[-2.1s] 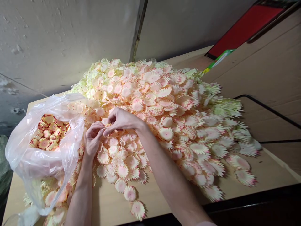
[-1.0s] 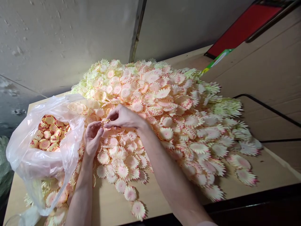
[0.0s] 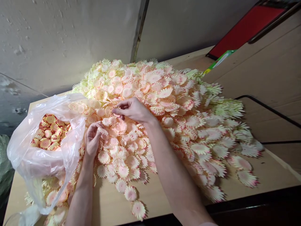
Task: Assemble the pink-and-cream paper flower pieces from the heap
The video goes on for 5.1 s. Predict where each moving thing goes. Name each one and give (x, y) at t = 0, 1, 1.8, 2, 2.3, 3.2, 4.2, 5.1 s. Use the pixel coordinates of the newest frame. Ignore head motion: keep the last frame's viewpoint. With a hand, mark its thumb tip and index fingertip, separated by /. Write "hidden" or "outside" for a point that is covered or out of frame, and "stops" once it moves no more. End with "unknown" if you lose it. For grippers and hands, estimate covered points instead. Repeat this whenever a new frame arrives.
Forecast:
small stack of pink-and-cream flower pieces: (114, 114) (106, 123) (108, 114) (115, 109) (106, 120) (104, 122) (106, 111) (105, 124)
right hand: (110, 114)/(113, 114) (104, 136)/(112, 130) (105, 114)/(114, 117) (108, 109)/(114, 113) (105, 124)/(106, 123) (102, 131)/(105, 128) (104, 112)/(110, 113) (104, 136)/(106, 128)

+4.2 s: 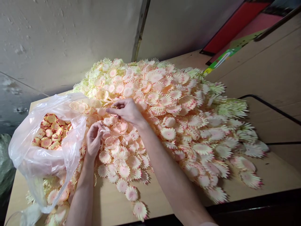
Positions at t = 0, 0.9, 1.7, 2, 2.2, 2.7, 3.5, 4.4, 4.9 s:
small stack of pink-and-cream flower pieces: (108, 110) (106, 123) (105, 124) (102, 124) (103, 124) (105, 120) (105, 114) (101, 121) (100, 122)
right hand: (106, 111)/(112, 112) (105, 135)/(107, 127) (101, 137)/(110, 127) (99, 134)/(108, 128) (99, 133)/(107, 128) (104, 121)/(111, 121) (101, 112)/(110, 115) (101, 124)/(105, 128) (96, 127)/(112, 127)

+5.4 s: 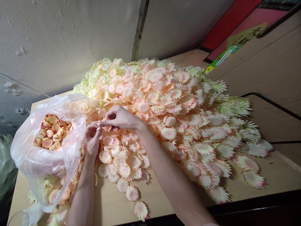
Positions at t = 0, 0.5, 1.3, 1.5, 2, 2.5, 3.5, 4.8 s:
small stack of pink-and-cream flower pieces: (101, 122) (107, 114) (101, 123) (99, 123) (100, 123) (110, 106) (101, 120) (106, 114)
left hand: (102, 129)/(98, 129) (96, 127)/(99, 131) (104, 129)/(103, 128) (104, 129)/(104, 129) (103, 129)/(103, 130) (97, 128)/(96, 128) (97, 126)/(98, 123) (100, 129)/(98, 124)
right hand: (97, 125)/(108, 127) (104, 116)/(110, 117) (97, 127)/(108, 129) (95, 130)/(113, 127) (94, 129)/(113, 124) (107, 104)/(119, 106) (100, 121)/(107, 128) (103, 116)/(107, 118)

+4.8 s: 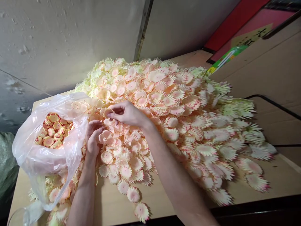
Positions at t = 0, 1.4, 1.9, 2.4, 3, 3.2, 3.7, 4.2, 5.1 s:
small stack of pink-and-cream flower pieces: (108, 114) (103, 120) (105, 123) (105, 125) (103, 123) stops
left hand: (101, 128)/(99, 124) (103, 128)/(100, 124) (103, 129)/(103, 127) (106, 127)/(103, 128) (104, 128)/(101, 127) stops
right hand: (105, 116)/(108, 118) (96, 125)/(116, 123) (96, 130)/(114, 128) (104, 135)/(109, 135) (102, 125)/(115, 129) (105, 125)/(108, 128) (105, 130)/(101, 124) (104, 124)/(104, 125) (105, 131)/(101, 125)

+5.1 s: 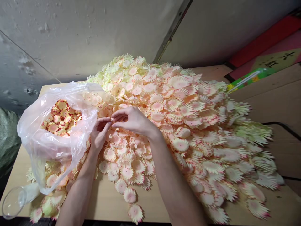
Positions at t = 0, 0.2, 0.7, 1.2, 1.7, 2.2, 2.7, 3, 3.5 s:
small stack of pink-and-cream flower pieces: (112, 120) (110, 119) (109, 119) (117, 109) (117, 110) (110, 118) (110, 120) (129, 107) (118, 110)
left hand: (112, 123)/(109, 121) (110, 122)/(106, 121) (113, 124)/(111, 122) (111, 124)/(109, 124) (109, 122)/(110, 121) (112, 124)/(109, 121) (116, 127)/(113, 125) (112, 127)/(109, 127) (111, 123)/(109, 120)
right hand: (113, 127)/(110, 120) (114, 125)/(108, 120) (107, 119)/(114, 115) (115, 108)/(129, 109) (113, 116)/(118, 108) (106, 121)/(113, 122) (104, 125)/(117, 126) (124, 103)/(128, 110) (117, 114)/(116, 111)

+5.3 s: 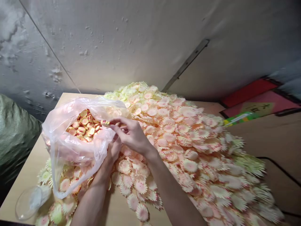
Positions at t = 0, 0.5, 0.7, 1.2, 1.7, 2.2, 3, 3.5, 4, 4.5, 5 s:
small stack of red-tipped cream flower pieces: (105, 122) (132, 132) (132, 133) (133, 134) (135, 133) (132, 134) (137, 137) (143, 136) (142, 137) (141, 137) (140, 136)
left hand: (122, 128)/(127, 124) (129, 134)/(126, 128) (130, 135)/(127, 129) (131, 137)/(129, 131) (134, 138)/(130, 129) (134, 137)/(131, 132) (135, 138)/(133, 131) (142, 146)/(140, 132) (141, 146)/(138, 134) (137, 140)/(137, 134) (140, 141)/(138, 134)
right hand: (111, 126)/(108, 125) (141, 135)/(138, 131) (147, 133)/(144, 132) (139, 137)/(135, 134) (143, 136)/(139, 133) (141, 137)/(136, 139) (143, 136)/(141, 137) (142, 139)/(140, 134) (141, 139)/(139, 141) (141, 138)/(140, 140) (140, 137)/(141, 137)

